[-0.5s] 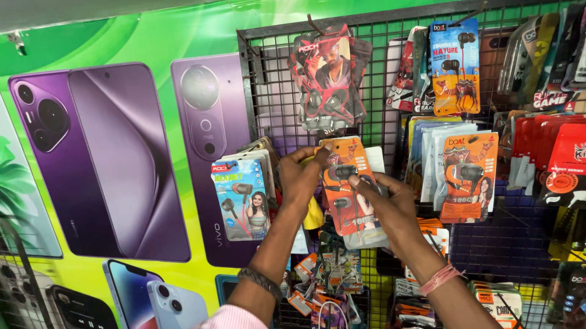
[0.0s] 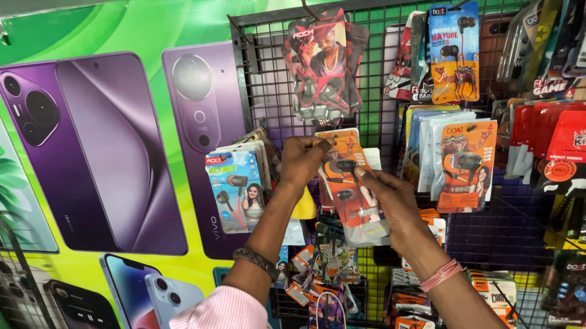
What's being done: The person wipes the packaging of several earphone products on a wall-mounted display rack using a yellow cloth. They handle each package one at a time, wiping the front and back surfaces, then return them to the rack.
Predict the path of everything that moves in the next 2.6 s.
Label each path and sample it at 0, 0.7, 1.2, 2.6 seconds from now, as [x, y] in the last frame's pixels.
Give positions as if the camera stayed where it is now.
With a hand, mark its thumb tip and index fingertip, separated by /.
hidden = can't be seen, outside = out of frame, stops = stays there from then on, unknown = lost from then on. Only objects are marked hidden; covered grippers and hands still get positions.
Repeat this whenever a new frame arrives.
orange boAt earphone package: [349, 177] [349, 176] [328, 161] [333, 131]
white package with black earphone picture: hidden hidden [367, 217] [340, 182]
white translucent earphone pouch: [371, 203] [369, 222] [389, 215] [367, 195]
left hand: [330, 139]/[332, 146] [350, 163]/[318, 153] [323, 147]/[310, 153] [318, 140]/[309, 144]
right hand: [361, 174]/[354, 178] [371, 181]/[358, 186] [364, 211]/[368, 204] [347, 182]/[348, 175]

